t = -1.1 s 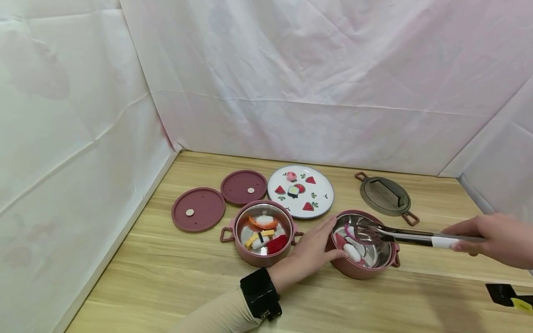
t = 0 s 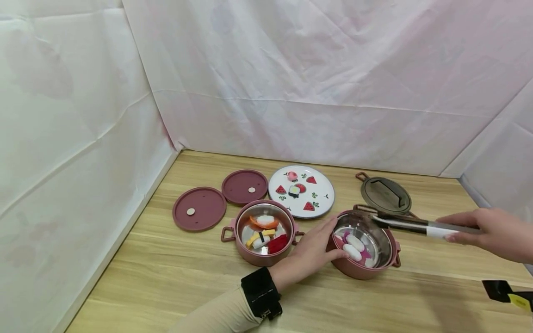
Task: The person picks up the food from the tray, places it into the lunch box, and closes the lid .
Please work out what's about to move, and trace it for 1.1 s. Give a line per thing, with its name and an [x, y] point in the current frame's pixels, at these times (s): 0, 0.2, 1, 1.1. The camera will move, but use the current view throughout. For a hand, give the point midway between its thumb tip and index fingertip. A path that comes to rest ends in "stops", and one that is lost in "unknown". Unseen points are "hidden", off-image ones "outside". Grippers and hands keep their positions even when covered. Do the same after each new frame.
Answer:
metal tongs with white band: [410, 223] [401, 207] [355, 181] [347, 182]
right hand: [445, 231] [434, 217] [373, 186] [367, 186]

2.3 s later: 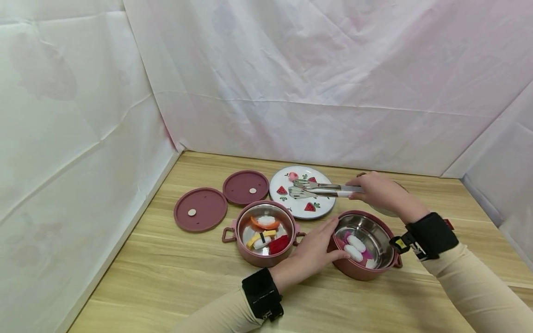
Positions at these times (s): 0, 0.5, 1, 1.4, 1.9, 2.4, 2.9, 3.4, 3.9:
metal tongs with white band: [335, 190] [346, 189] [377, 189] [402, 212] [412, 232] [411, 234] [413, 226] [386, 193] [351, 180]
pale green toy sushi with black wrap: [296, 191] [306, 191] [333, 189] [354, 211] [361, 229] [362, 235] stops
right hand: [349, 195] [364, 194] [404, 195] [436, 218] [448, 238] [447, 240] [448, 232] [415, 201] [370, 183]

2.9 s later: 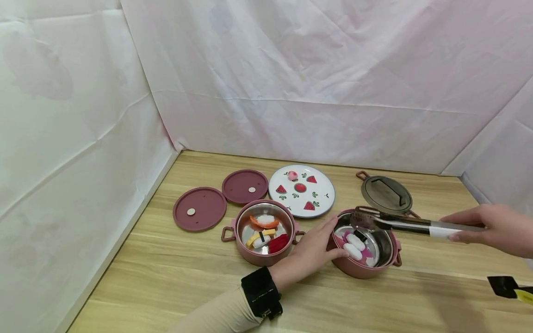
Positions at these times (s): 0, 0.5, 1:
metal tongs with white band: [412, 225] [386, 192] [351, 178]
right hand: [448, 230] [414, 200] [369, 182]

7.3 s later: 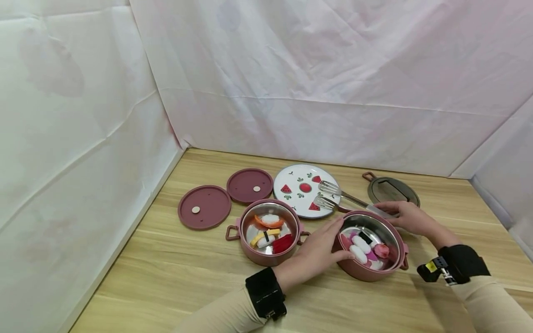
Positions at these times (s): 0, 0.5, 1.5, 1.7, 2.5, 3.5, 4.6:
large maroon round lid: [205, 207] [205, 207] [205, 207] [205, 207] [205, 207] [206, 207] [221, 190]
right hand: [380, 215] [384, 206] [384, 241] stops

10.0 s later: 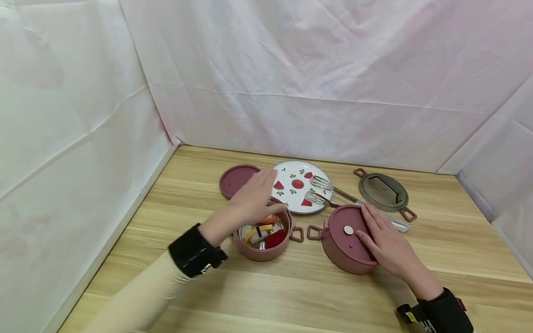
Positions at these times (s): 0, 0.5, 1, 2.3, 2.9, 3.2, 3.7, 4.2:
left hand: [283, 189] [245, 218] [247, 222] [245, 223] [228, 191] [230, 200] [223, 201] [227, 207]
right hand: [361, 221] [361, 220] [359, 219] [270, 223] [270, 223] unknown

